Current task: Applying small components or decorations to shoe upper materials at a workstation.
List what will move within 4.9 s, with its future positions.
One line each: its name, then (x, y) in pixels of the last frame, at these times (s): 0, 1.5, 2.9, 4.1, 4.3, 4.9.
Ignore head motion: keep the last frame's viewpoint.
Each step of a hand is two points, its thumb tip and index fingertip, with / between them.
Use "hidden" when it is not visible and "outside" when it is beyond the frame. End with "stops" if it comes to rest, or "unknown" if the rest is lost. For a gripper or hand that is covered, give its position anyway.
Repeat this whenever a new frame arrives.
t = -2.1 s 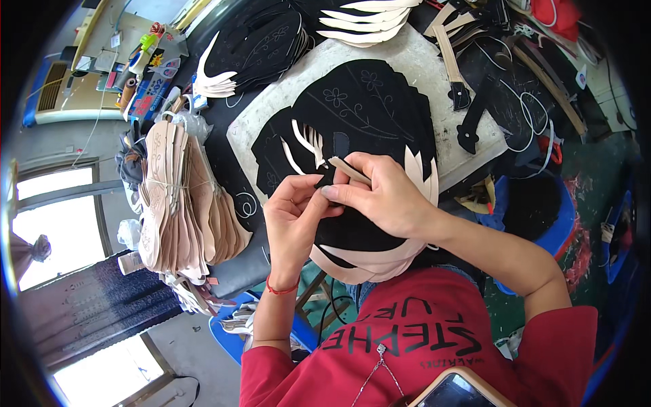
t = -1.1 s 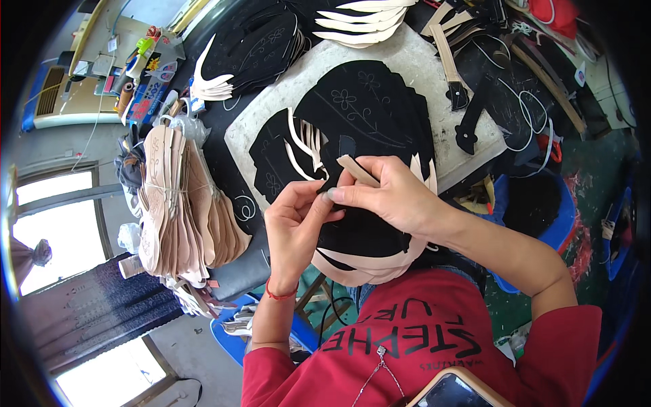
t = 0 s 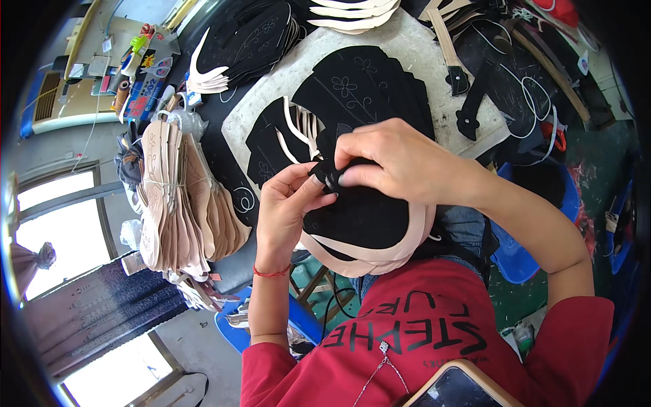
black strap with tan backing: (332, 175) (336, 173) (375, 179) hidden hidden hidden
black strap with tan backing: (474, 100) (474, 100) (474, 100) hidden hidden (458, 64)
black shoe upper with pink trim: (361, 203) (362, 210) (362, 206) outside outside hidden
black shoe upper with pink trim: hidden hidden hidden (366, 151) (366, 151) (370, 193)
left hand: (316, 175)/(323, 165) (315, 164)/(328, 157) (314, 167)/(308, 170) (338, 9)/outside (350, 135)/(339, 90) (348, 156)/(344, 137)
right hand: (351, 180)/(347, 163) (343, 182)/(347, 170) (333, 154)/(337, 150) (444, 72)/(460, 49) (440, 36)/(439, 6) (362, 110)/(332, 85)

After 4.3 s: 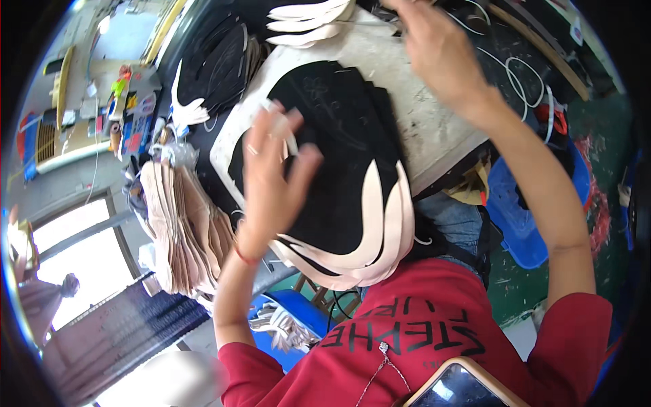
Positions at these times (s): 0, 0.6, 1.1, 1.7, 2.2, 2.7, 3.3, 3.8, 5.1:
black strap with tan backing: hidden (385, 86) (322, 230) (318, 194) (317, 197) (312, 197) (306, 206) (293, 224) (304, 183)
black shoe upper with pink trim: (336, 178) (340, 216) (341, 247) (336, 232) (327, 234) (333, 241) (325, 241) (324, 248) (329, 234)
left hand: (317, 158)/(297, 117) (309, 188)/(307, 166) (313, 221)/(325, 229) (299, 207)/(297, 188) (293, 203)/(295, 193) (298, 206)/(297, 194) (288, 203)/(291, 193) (294, 206)/(291, 196) (292, 199)/(293, 181)
right hand: (397, 30)/outside (312, 142)/(276, 126) (332, 234)/(338, 222) (317, 194)/(323, 199) (305, 194)/(308, 194) (293, 207)/(310, 204) (310, 203)/(310, 191) (305, 221)/(314, 206) (296, 195)/(309, 191)

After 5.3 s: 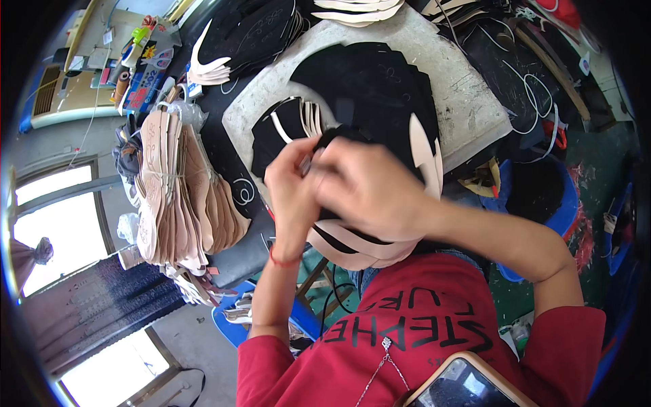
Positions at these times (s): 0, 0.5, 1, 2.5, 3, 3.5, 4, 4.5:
black strap with tan backing: (323, 161) (354, 137) (349, 125) (335, 165) (337, 159) (347, 162) (350, 156) (380, 166)
black shoe upper with pink trim: (371, 127) (353, 200) (363, 197) (371, 199) (370, 198) (376, 206) (370, 205) (365, 199)
left hand: (329, 153)/(326, 140) (323, 160)/(323, 145) (321, 150)/(322, 137) (322, 171)/(329, 154) (316, 156)/(328, 149) (325, 158)/(338, 154) (324, 159)/(325, 163) (321, 158)/(316, 162)
right hand: (317, 195)/(326, 181) (338, 149)/(345, 155) (322, 148)/(341, 153) (345, 162)/(346, 155) (349, 152)/(347, 143) (357, 163)/(361, 151) (357, 158)/(355, 152) (350, 151)/(340, 146)

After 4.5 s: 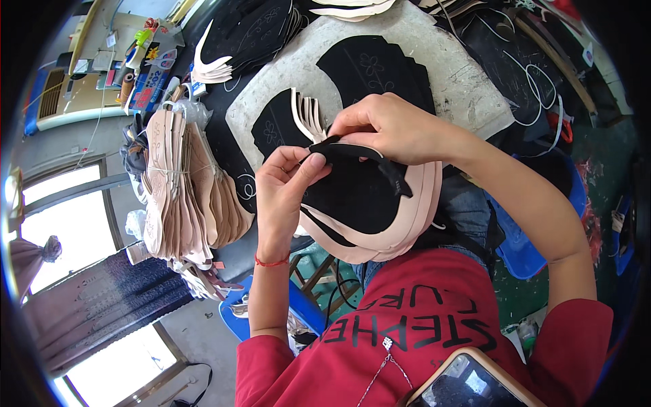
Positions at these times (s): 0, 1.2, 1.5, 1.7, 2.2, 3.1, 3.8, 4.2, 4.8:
black shoe upper with pink trim: (356, 193) outside stops
black shoe upper with pink trim: hidden (362, 185) (362, 185) (362, 185) (362, 185) (362, 185) (359, 195) (356, 201) (362, 197)
left hand: (315, 155)/(311, 158) (419, 37)/(410, 15) (581, 326)/(532, 373) unknown
right hand: (342, 146)/(334, 142) (357, 149)/(355, 139) (349, 136)/(349, 129) (352, 149)/(355, 140) (413, 2)/outside (361, 156)/(370, 153) (354, 147)/(357, 153) (346, 157)/(353, 160) (342, 150)/(351, 147)

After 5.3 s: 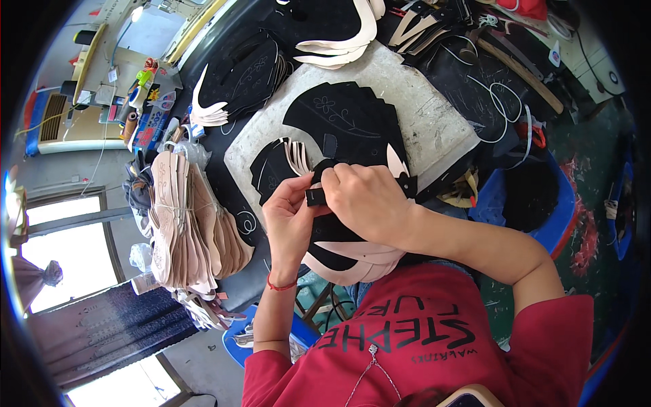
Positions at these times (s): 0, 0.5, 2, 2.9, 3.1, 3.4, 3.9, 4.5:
black strap with tan backing: (319, 196) (328, 188) (340, 174) (345, 173) (344, 172) (344, 173) (334, 177) (331, 186)
black shoe upper with pink trim: (338, 226) (340, 225) (350, 224) (353, 224) (352, 224) (342, 225) (344, 228) (349, 220)
right hand: (334, 195)/(337, 186) (333, 195)/(326, 177) (325, 194)/(339, 192) (327, 195)/(339, 194) (329, 191)/(338, 187) (330, 195)/(336, 180) (324, 193)/(329, 182) (346, 190)/(353, 179)

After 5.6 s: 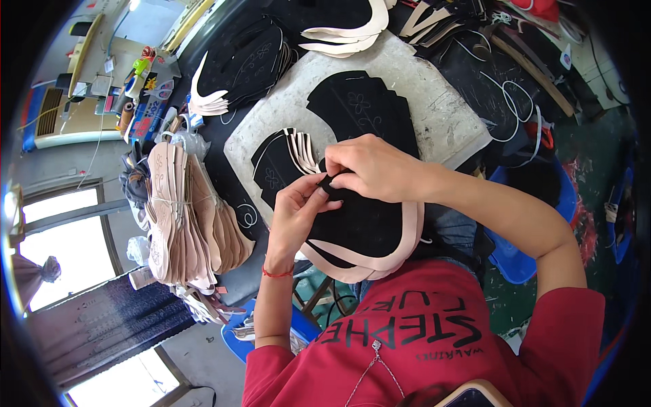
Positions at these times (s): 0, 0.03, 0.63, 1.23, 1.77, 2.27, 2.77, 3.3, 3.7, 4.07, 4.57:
black strap with tan backing: (332, 183) (332, 183) (331, 180) (333, 175) (362, 184) (312, 153) hidden hidden hidden hidden hidden
black shoe upper with pink trim: (366, 219) (366, 219) (357, 217) (357, 213) (357, 216) (325, 195) outside (335, 15) stops
black strap with tan backing: hidden hidden hidden hidden hidden hidden hidden hidden (419, 38) (408, 28) (417, 35)
left hand: (324, 187)/(331, 172) (324, 185)/(332, 170) (308, 182)/(320, 171) (319, 184)/(316, 171) (315, 180)/(307, 181) (270, 175)/(263, 162) outside (296, 84)/(289, 53) (372, 220)/(350, 165) (355, 192)/(343, 157) (381, 130)/(378, 113)
right hand: (337, 180)/(340, 172) (337, 181)/(341, 173) (350, 176)/(344, 170) (347, 170)/(344, 163) (343, 174)/(334, 164) (347, 132)/(349, 118) (390, 106)/(384, 89) (411, 19)/(401, 8) (440, 52)/(444, 42) (432, 55)/(422, 36) outside

